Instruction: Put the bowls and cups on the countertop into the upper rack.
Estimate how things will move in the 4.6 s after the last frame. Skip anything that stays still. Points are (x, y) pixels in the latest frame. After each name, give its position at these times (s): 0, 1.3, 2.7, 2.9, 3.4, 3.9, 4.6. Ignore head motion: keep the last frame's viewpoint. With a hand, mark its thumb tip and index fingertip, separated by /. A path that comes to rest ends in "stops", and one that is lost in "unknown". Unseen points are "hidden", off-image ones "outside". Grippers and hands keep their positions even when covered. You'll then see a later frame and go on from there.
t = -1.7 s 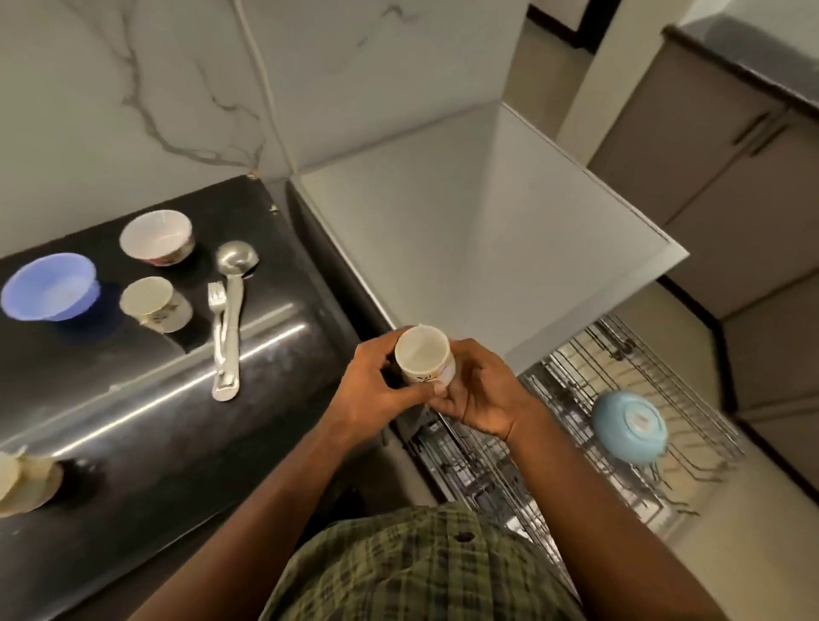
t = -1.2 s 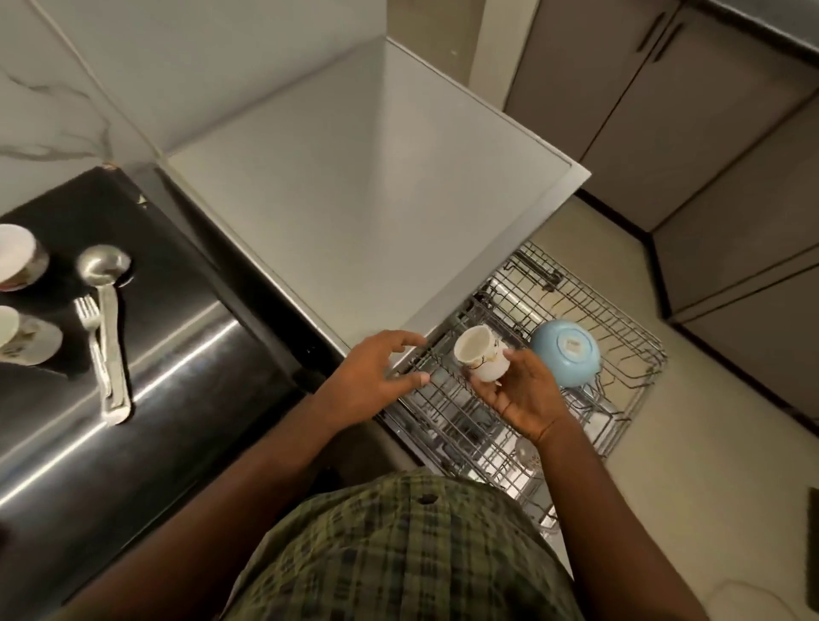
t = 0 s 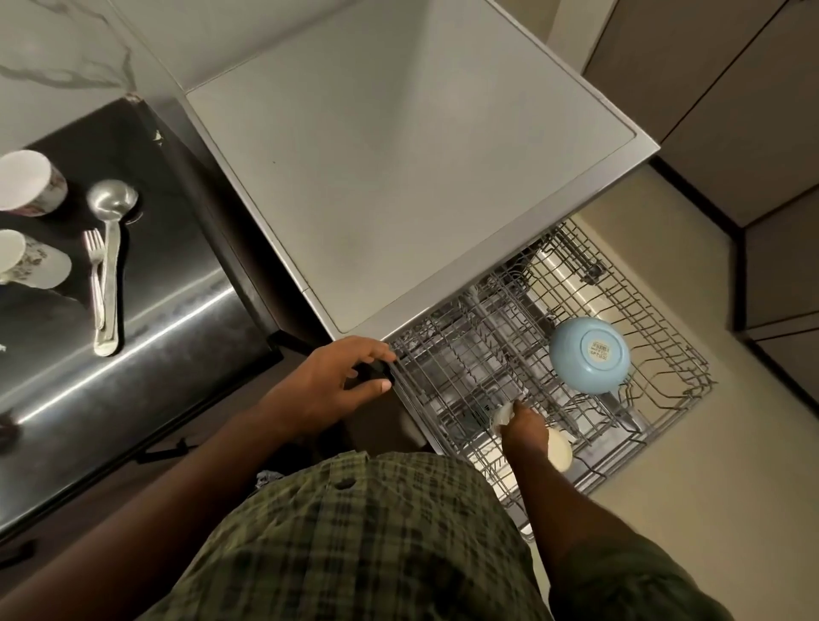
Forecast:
teacup with orange pattern: outside outside (287, 304) (411, 309) (510, 363) (487, 386) (486, 387)
left hand: (385, 383)/(395, 357) (70, 407)/(29, 406) (303, 339)/(291, 284) (381, 355)/(372, 292) (394, 364)/(386, 295) (392, 376)/(383, 297) (393, 381)/(388, 298)
right hand: (504, 429)/(519, 398) (133, 378)/(137, 336) (328, 293)/(318, 304) (452, 302)/(425, 301) (512, 360)/(530, 357) (501, 393)/(492, 371) (490, 383)/(500, 362)

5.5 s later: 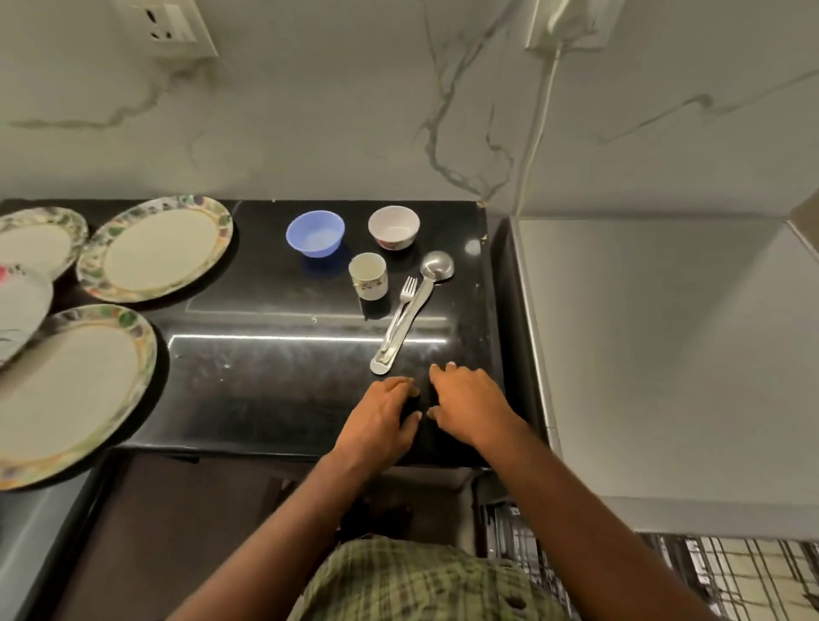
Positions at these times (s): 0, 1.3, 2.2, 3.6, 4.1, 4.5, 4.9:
white cup with dark floral pattern: (369, 275) (346, 273) (676, 483) (623, 571) stops
left hand: (418, 415)/(415, 390) (333, 288)/(348, 291) (642, 499)/(652, 438) (570, 537)/(646, 493) (568, 535)/(647, 494) (584, 545)/(635, 499) (484, 406)/(496, 399)
right hand: (430, 406)/(432, 373) (439, 411)/(437, 359) (721, 499)/(664, 469) (646, 603)/(639, 578) (631, 613)/(634, 572) (684, 546)/(674, 524) (511, 397)/(501, 373)

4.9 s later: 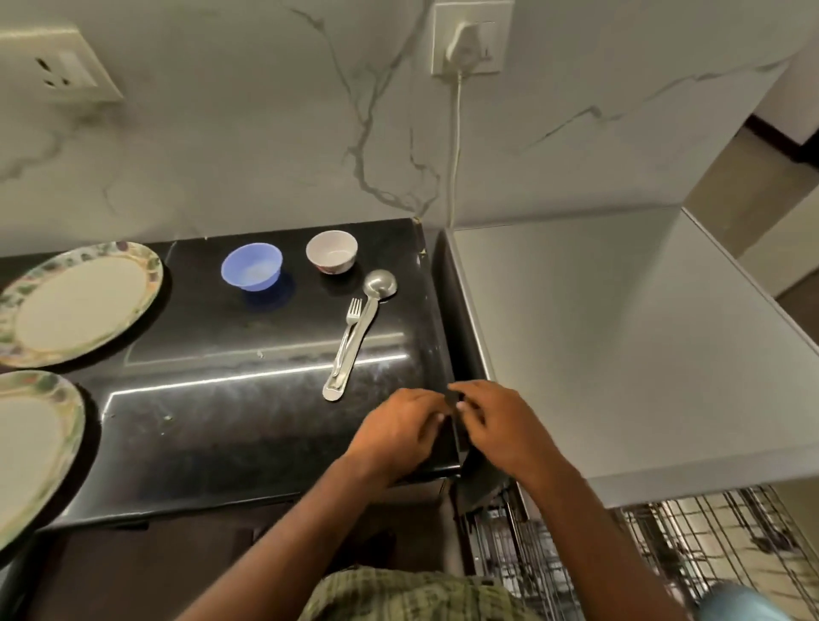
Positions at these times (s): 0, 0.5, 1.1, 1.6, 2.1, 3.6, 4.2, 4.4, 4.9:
small white bowl with red flowers: (331, 252) (331, 252) (325, 258) (383, 292) (592, 434) outside outside outside outside
left hand: (438, 415)/(449, 406) (357, 333)/(359, 319) (337, 299)/(327, 277) (382, 330)/(384, 323) (567, 462)/(569, 456) (601, 564)/(615, 483) (598, 564)/(610, 482) (596, 564)/(611, 483) (592, 560)/(615, 482)
right hand: (461, 402)/(450, 380) (419, 422)/(399, 368) (413, 421)/(399, 370) (400, 413)/(410, 373) (608, 424)/(570, 417) outside outside outside outside

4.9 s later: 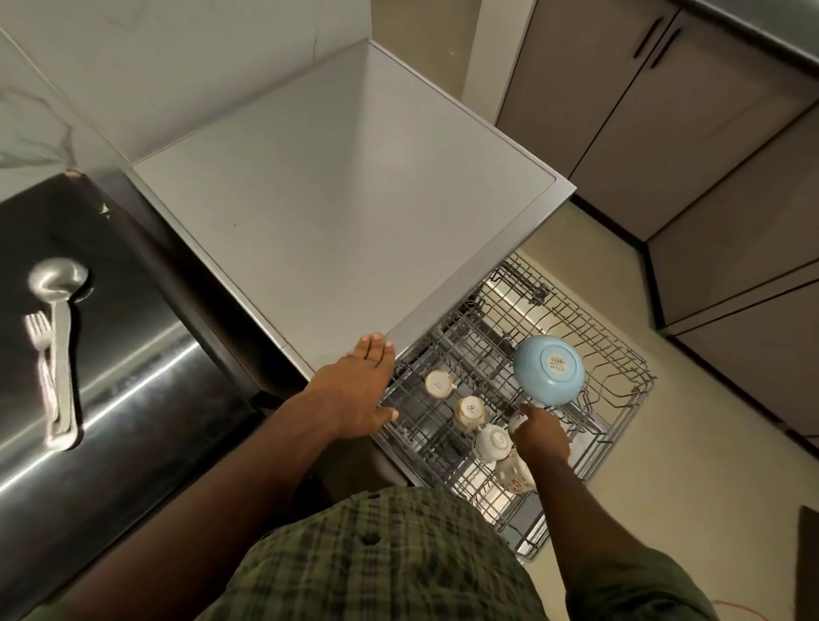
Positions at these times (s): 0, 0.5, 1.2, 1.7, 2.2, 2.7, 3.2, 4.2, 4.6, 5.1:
small periwinkle plastic bowl: outside outside outside outside outside outside (198, 320) (506, 366) (499, 326) (508, 323)
left hand: (397, 407)/(393, 334) (388, 409)/(389, 340) (81, 462)/(78, 437) outside outside outside (165, 368)/(186, 362) (390, 410)/(396, 332) stops
right hand: (520, 431)/(517, 404) (476, 347)/(471, 336) (104, 466)/(73, 421) (141, 462)/(90, 410) (140, 464)/(91, 409) (132, 469)/(84, 414) (220, 357)/(205, 353) (506, 360)/(509, 371) (486, 328)/(518, 327) (488, 363)/(500, 349)

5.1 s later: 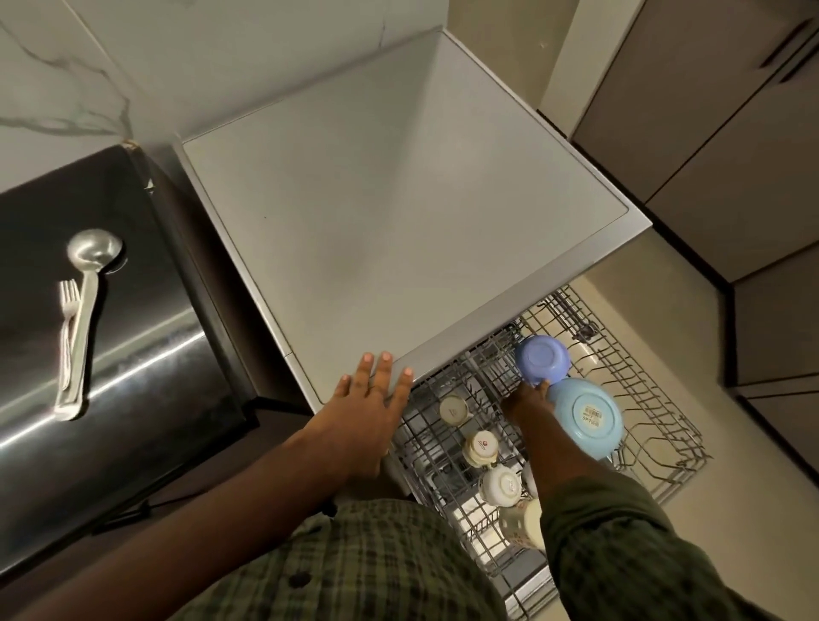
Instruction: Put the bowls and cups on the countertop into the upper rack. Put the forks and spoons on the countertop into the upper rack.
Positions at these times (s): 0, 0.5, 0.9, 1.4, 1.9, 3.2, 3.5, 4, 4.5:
steel fork and large spoon bunch: (79, 325) (79, 325) (79, 325) (79, 325) (79, 325) (81, 322) (65, 322) (20, 362) (265, 359)
left hand: (381, 443)/(403, 362) (379, 444)/(404, 362) (386, 443)/(410, 361) (284, 405)/(301, 385) (153, 396)/(171, 367) (79, 349)/(84, 346) (77, 350)/(74, 352) (54, 360)/(93, 377) (302, 382)/(319, 354)
right hand: (511, 400)/(529, 386) (500, 418)/(516, 390) (481, 373)/(475, 360) (318, 399)/(300, 383) (196, 421)/(193, 344) (209, 423)/(206, 349) (209, 422)/(203, 348) (201, 421)/(197, 350) (277, 340)/(250, 370)

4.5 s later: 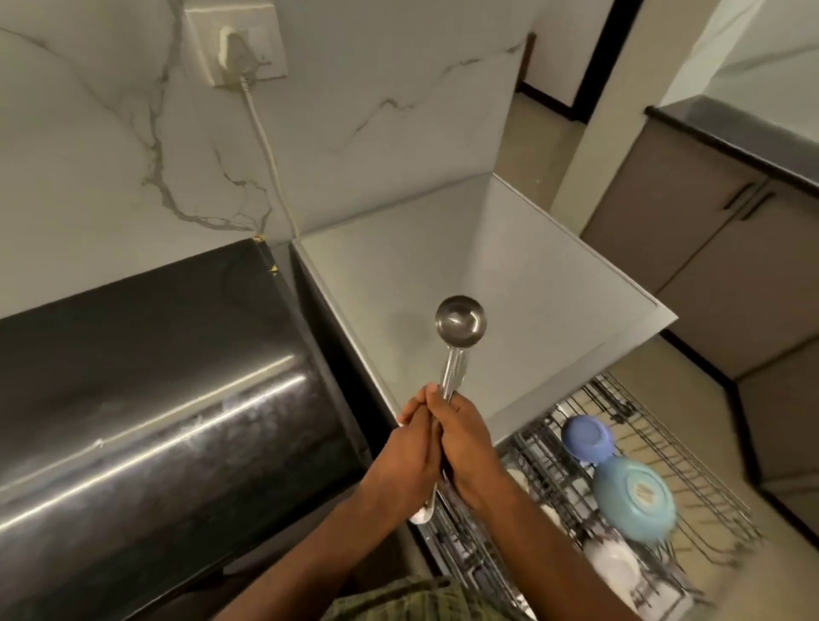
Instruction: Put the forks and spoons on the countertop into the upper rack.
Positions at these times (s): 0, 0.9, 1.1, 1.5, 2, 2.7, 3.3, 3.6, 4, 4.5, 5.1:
steel fork and large spoon bunch: (447, 392) (543, 520) (519, 515) (505, 516) (510, 527) (527, 542) (527, 542) (527, 542) (527, 542) (527, 542) hidden
upper wire dishwasher rack: (591, 506) (591, 506) (591, 506) (591, 506) (591, 506) (591, 506) (591, 506) (591, 506) (590, 518) (587, 515) (530, 451)
left hand: (446, 421)/(449, 402) (477, 447)/(488, 401) (477, 441)/(489, 398) (483, 438)/(489, 399) (481, 444)/(485, 400) (482, 466)/(507, 408) (503, 468)/(512, 410) (505, 467)/(513, 410) (500, 472)/(512, 411) (491, 456)/(518, 412) (489, 478)/(518, 412)
right hand: (429, 385)/(409, 408) (538, 535)/(535, 546) (518, 535)/(510, 531) (512, 536)/(504, 519) (514, 555)/(513, 537) (570, 566)/(563, 556) outside outside outside outside (545, 521)/(552, 518)

